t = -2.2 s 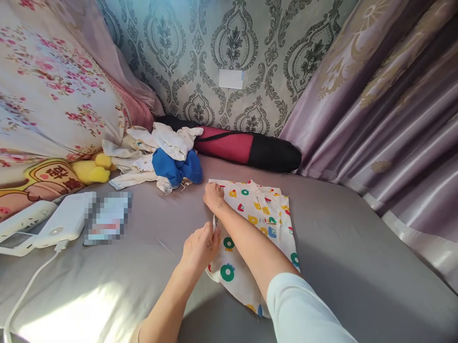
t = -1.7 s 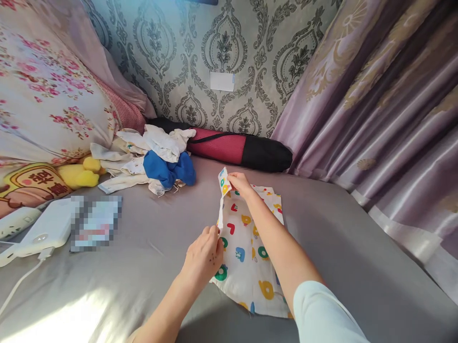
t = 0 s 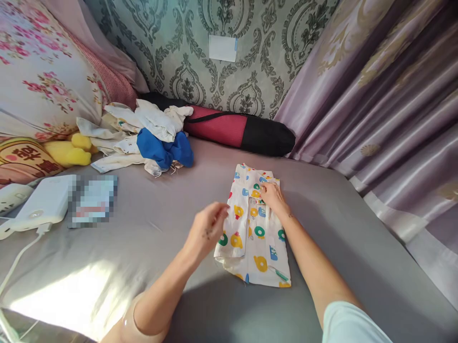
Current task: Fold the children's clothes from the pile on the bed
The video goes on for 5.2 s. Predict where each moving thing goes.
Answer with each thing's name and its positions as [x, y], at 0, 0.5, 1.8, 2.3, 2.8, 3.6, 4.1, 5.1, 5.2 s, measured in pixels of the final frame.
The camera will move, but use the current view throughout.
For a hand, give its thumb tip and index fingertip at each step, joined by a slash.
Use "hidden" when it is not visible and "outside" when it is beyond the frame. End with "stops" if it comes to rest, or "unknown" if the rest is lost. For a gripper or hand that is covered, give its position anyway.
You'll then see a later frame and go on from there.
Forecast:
white child's shirt with colorful letter print: [254, 224] [254, 225] [253, 226] [253, 222] [254, 218] [253, 221] [254, 222] [258, 201] [257, 200]
left hand: [227, 213]/[231, 217] [244, 245]/[242, 224] [214, 212]/[216, 201] [207, 207]/[209, 197] [209, 206]/[210, 196] [237, 242]/[241, 229] [227, 235]/[223, 223] [236, 209]/[232, 196] [238, 215]/[235, 201]
right hand: [264, 188]/[260, 186] [240, 181]/[241, 172] [234, 180]/[239, 170] [224, 206]/[227, 192] [211, 245]/[216, 221] [262, 245]/[264, 225] [289, 258]/[282, 254] [283, 215]/[280, 215] [283, 216]/[280, 210]

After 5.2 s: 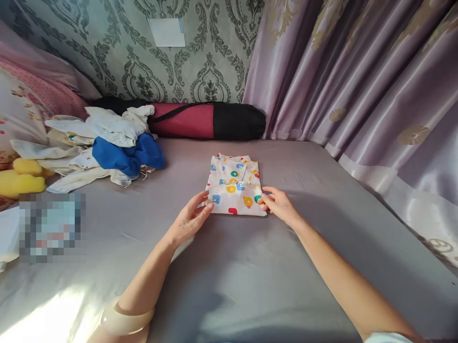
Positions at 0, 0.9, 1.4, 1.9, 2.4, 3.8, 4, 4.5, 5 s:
white child's shirt with colorful letter print: [235, 186] [235, 185] [234, 187] [234, 184] [236, 185] [237, 218] [238, 209] [237, 205] [235, 201]
left hand: [212, 204]/[211, 192] [211, 215]/[209, 200] [198, 211]/[202, 198] [202, 213]/[208, 201] [209, 209]/[215, 206] [207, 241]/[208, 243] [209, 210]/[210, 213] [212, 206]/[212, 202] [207, 203]/[205, 194]
right hand: [263, 195]/[261, 190] [224, 202]/[221, 186] [208, 201]/[205, 185] [218, 202]/[212, 190] [254, 214]/[243, 212] unknown

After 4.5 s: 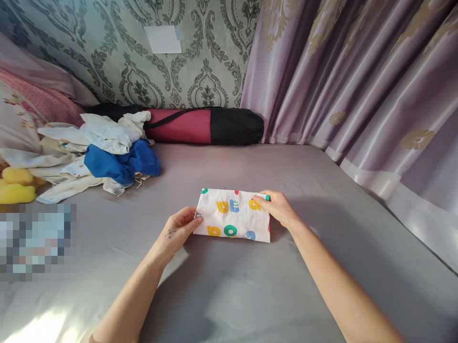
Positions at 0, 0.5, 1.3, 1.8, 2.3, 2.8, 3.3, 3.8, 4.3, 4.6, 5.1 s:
left hand: [205, 217]/[206, 212] [201, 213]/[200, 203] [203, 218]/[205, 210] [202, 218]/[205, 211] [205, 221]/[211, 212] [204, 225]/[211, 218] [194, 220]/[201, 218] [184, 219]/[192, 217] [192, 220]/[199, 206] [204, 226]/[209, 211] [203, 225]/[208, 212]
right hand: [253, 197]/[253, 198] [257, 199]/[253, 194] [256, 209]/[257, 197] [262, 219]/[257, 207] [234, 213]/[236, 196] [245, 208]/[250, 194] [219, 208]/[219, 190] [199, 206]/[203, 189] [206, 208]/[206, 193] [217, 212]/[218, 197] [252, 200]/[256, 187]

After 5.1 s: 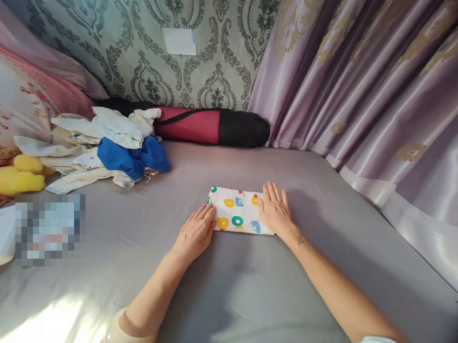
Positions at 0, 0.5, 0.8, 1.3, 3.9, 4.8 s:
white child's shirt with colorful letter print: [241, 211] [241, 211] [241, 211] [239, 210] [321, 181] [327, 182]
left hand: [213, 222]/[216, 209] [203, 216]/[210, 208] [200, 214]/[207, 208] [202, 214]/[206, 206] unknown
right hand: [259, 200]/[262, 188] [229, 208]/[231, 192] [212, 214]/[211, 197] [218, 231]/[213, 208] [341, 194]/[332, 182] [334, 179]/[340, 172]

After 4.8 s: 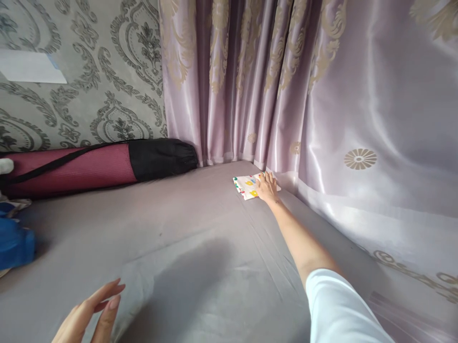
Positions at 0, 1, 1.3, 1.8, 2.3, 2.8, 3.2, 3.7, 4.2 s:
white long-sleeved baby top: [6, 166] [6, 166] [6, 166] [6, 166] [6, 166] outside outside [18, 232] [116, 222]
right hand: [259, 181]/[262, 174] [235, 188]/[237, 184] [214, 206]/[215, 198] [156, 242]/[161, 226] [136, 258]/[145, 237] [135, 257]/[145, 236] [137, 256]/[145, 237] [144, 249]/[145, 234] [167, 213]/[165, 204]

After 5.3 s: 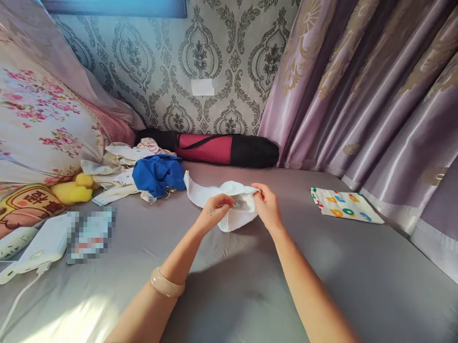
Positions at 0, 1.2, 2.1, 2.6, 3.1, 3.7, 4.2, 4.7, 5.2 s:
white long-sleeved baby top: [230, 202] [243, 203] [244, 189] [247, 180] [246, 165] [248, 175] [245, 172] [251, 161] [251, 178]
left hand: [232, 208]/[236, 205] [216, 199]/[217, 200] [210, 153]/[209, 154] [209, 134]/[205, 136] unknown
right hand: [255, 191]/[250, 186] [266, 185]/[263, 184] [295, 168]/[291, 170] [304, 150]/[302, 153] [296, 144]/[292, 143] [301, 145]/[297, 148] [300, 138]/[293, 141] [309, 141]/[299, 144] [319, 137]/[308, 140]

